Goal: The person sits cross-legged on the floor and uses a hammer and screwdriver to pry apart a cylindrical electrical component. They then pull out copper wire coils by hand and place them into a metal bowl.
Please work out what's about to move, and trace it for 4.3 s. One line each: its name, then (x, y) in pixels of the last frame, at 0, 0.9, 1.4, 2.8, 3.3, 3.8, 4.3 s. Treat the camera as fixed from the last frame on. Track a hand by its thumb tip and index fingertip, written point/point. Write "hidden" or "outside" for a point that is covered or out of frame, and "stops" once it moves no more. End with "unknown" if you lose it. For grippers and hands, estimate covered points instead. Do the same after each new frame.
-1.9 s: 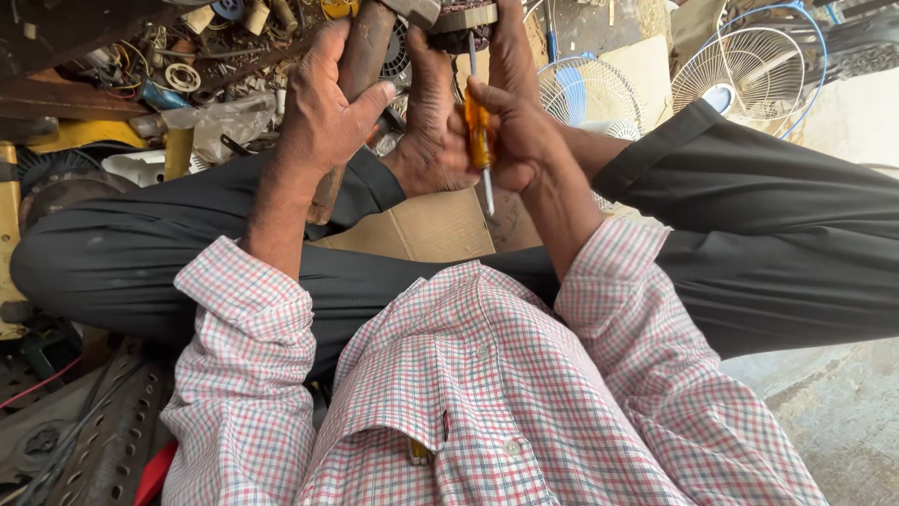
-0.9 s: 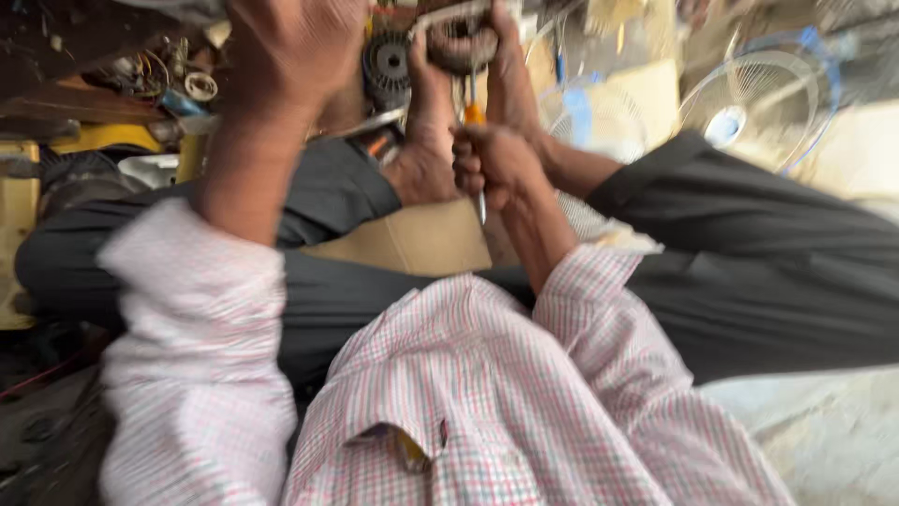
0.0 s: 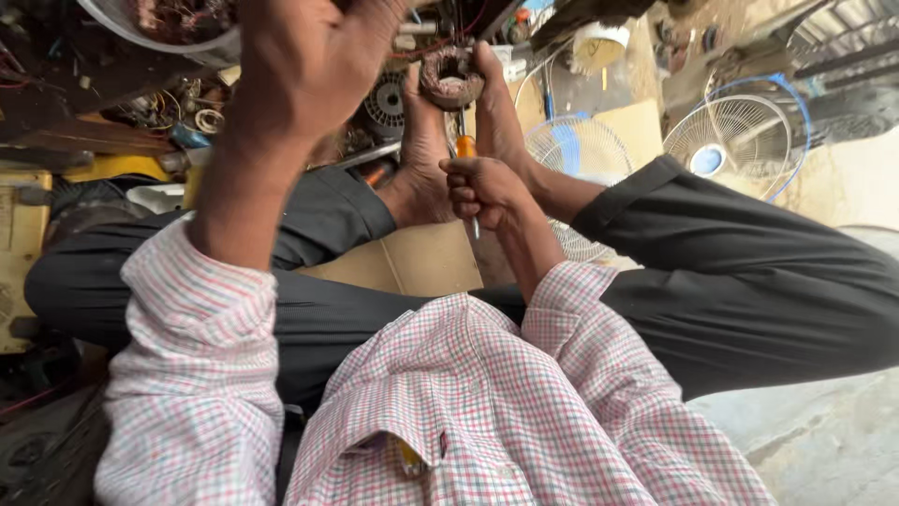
wooden-handled hammer: (337, 14) (386, 29) (432, 77) (437, 133) (436, 130) (297, 103) (366, 138)
orange-handled screwdriver: (466, 155) (469, 157) (477, 154) (465, 162) (460, 161) (548, 128) (428, 41)
motor stator with copper coils: (452, 77) (452, 77) (452, 77) (452, 77) (452, 77) (452, 77) (433, 80)
left hand: (409, 56)/(395, 39) (398, 72)/(391, 41) (422, 131)/(431, 55) (448, 135)/(450, 72) (438, 147)/(443, 88) (332, 117)/(306, 54) (369, 171)/(354, 116)
right hand: (448, 162)/(459, 171) (449, 165)/(471, 174) (452, 160)/(459, 170) (454, 168)/(457, 175) (447, 175)/(457, 184) (517, 153)/(542, 142) (422, 71)/(456, 47)

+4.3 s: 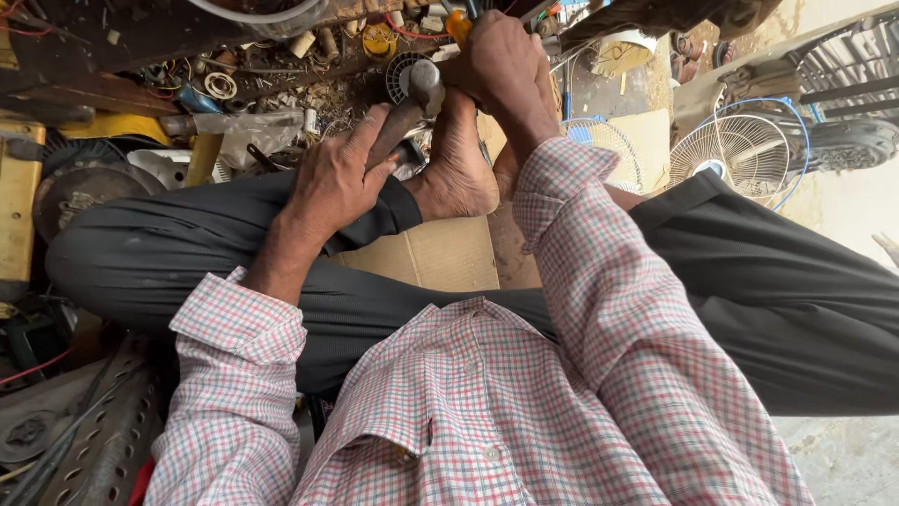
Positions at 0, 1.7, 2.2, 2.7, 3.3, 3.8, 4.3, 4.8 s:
wooden-handled hammer: (393, 129) (386, 128) (390, 127) (387, 119) (413, 121) (185, 82) (336, 86) (361, 63)
orange-handled screwdriver: (461, 28) hidden hidden (539, 167) (493, 165) stops
motor stator with copper coils: (464, 70) hidden hidden (501, 80) stops
left hand: (394, 164)/(384, 105) (394, 165)/(379, 104) (402, 163)/(384, 106) (403, 156)/(377, 94) (416, 165)/(397, 110) (401, 135)/(372, 92) (361, 126)/(305, 28) (373, 127)/(355, 51)

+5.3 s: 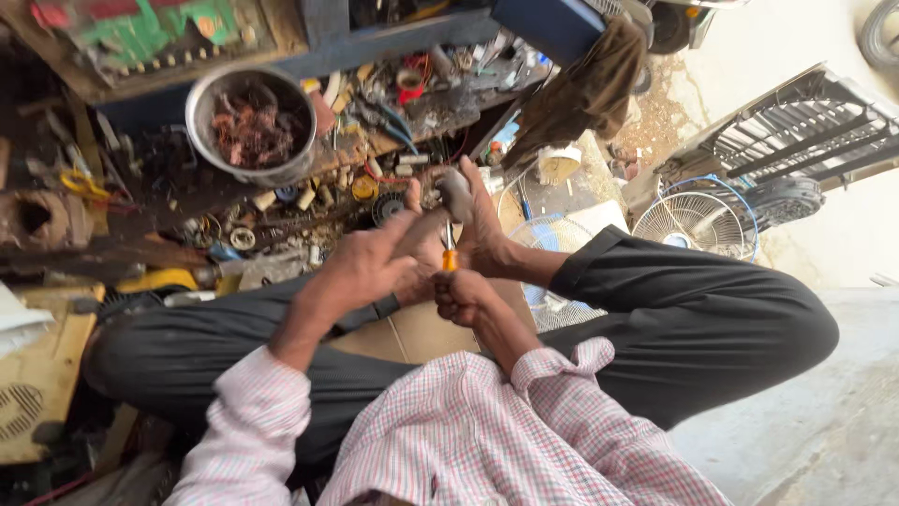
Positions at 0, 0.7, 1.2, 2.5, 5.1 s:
wooden-handled hammer: (421, 228) (384, 213) (392, 207) (345, 220) (353, 237)
orange-handled screwdriver: (449, 264) (456, 265) (457, 267) (436, 158) (491, 151)
left hand: (411, 264)/(409, 209) (374, 259)/(358, 193) (383, 247)/(370, 191) (361, 256)/(328, 210) (364, 269)/(343, 225)
right hand: (434, 274)/(446, 278) (435, 274)/(443, 281) (444, 277)/(458, 285) (438, 174)/(440, 156) (473, 146)/(478, 145)

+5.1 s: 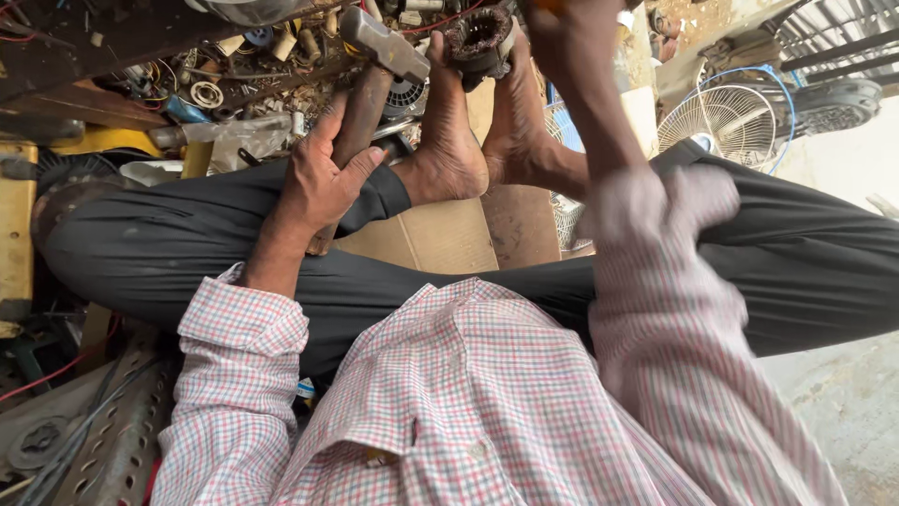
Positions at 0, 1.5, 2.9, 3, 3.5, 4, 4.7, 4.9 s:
wooden-handled hammer: (364, 110) (386, 128) (431, 259) (435, 273) (430, 203) (451, 289) (463, 267) (449, 343)
orange-handled screwdriver: (551, 6) (490, 147) (485, 122) (487, 122) (492, 107) (485, 101) (485, 88) (494, 87)
left hand: (377, 153)/(350, 91) (396, 171)/(372, 104) (404, 247)/(417, 226) (401, 244)/(416, 235) (408, 226)/(394, 186) (414, 257)/(417, 248) (426, 248)/(428, 230) (430, 294)/(427, 291)
right hand: outside (502, 115)/(480, 142) (495, 93)/(479, 120) (491, 89)/(476, 117) (491, 66)/(473, 69) (492, 55)/(487, 90) (502, 49)/(472, 72) (516, 48)/(483, 75)

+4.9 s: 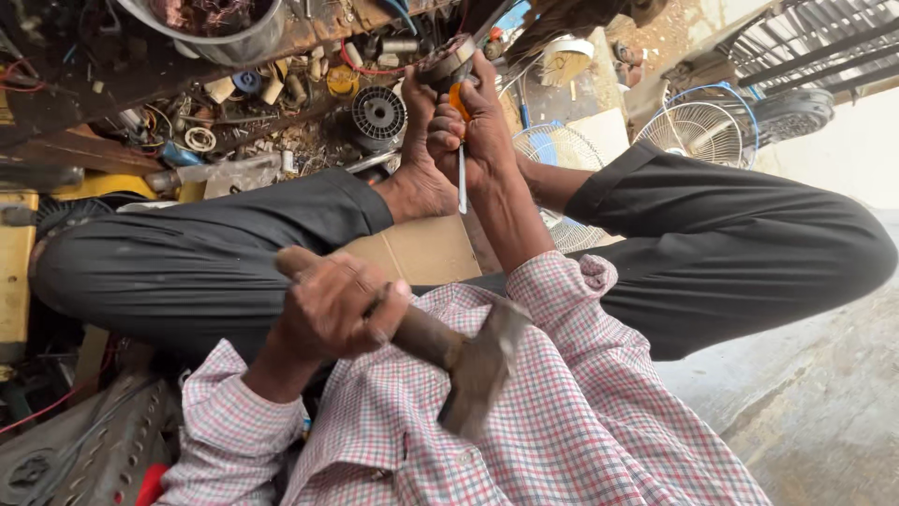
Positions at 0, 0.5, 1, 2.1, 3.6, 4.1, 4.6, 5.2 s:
wooden-handled hammer: (421, 337) (367, 200) (327, 116) outside (377, 85) (338, 107) (365, 118) (376, 245)
orange-handled screwdriver: (459, 112) (466, 116) (382, 168) (407, 219) hidden hidden hidden hidden
long yellow-handled screwdriver: hidden hidden hidden hidden (440, 204) (459, 183) (460, 166) (455, 142)
left hand: (403, 293)/(397, 288) (372, 222)/(346, 185) (359, 152)/(346, 140) (261, 62)/outside (421, 109)/(398, 77) (374, 126)/(349, 108) (388, 153)/(360, 138) (388, 260)/(354, 229)
right hand: (476, 78)/(448, 103) (470, 91)/(458, 109) (384, 170)/(365, 185) (415, 228)/(398, 216) (449, 214)/(435, 236) (463, 182)/(452, 196) (465, 148)/(450, 154) (482, 52)/(444, 96)

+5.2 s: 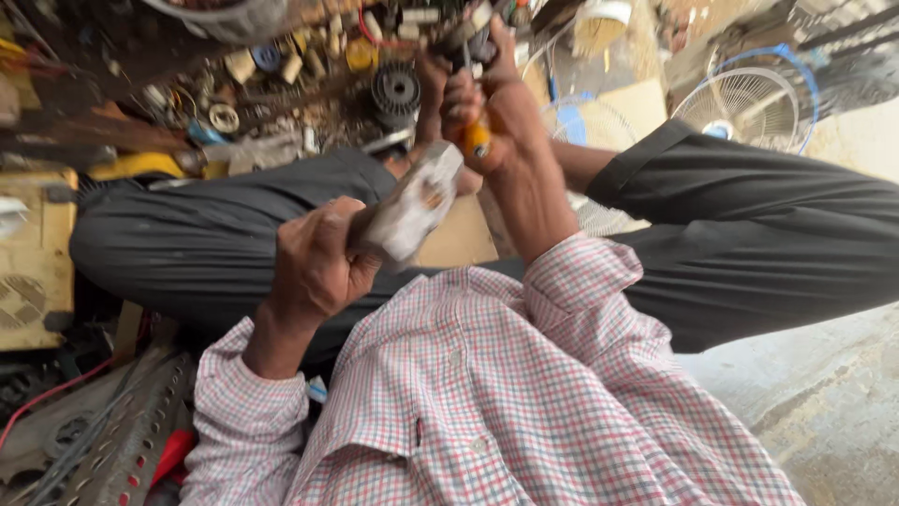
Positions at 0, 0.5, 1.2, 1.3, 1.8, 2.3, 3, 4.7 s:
wooden-handled hammer: (386, 222) (401, 243) (443, 246) (458, 333) (442, 224) (444, 217) (363, 115) (326, 93)
long yellow-handled screwdriver: (473, 115) (474, 120) (486, 107) (489, 109) (491, 104) (497, 103) (497, 135) (510, 128)
left hand: (398, 237)/(364, 206) (405, 256)/(372, 224) (420, 263)/(399, 231) (428, 295)/(421, 272) (442, 249)/(419, 224) (426, 234)/(409, 202) (395, 143)/(380, 145) (378, 78)/(367, 58)
right hand: (504, 16)/(463, 65) (501, 29)/(477, 87) (496, 47)/(480, 69) (494, 49)/(483, 63) (492, 48)/(486, 43) (496, 45)/(499, 50) (501, 110)/(494, 130) (504, 97)/(501, 111)

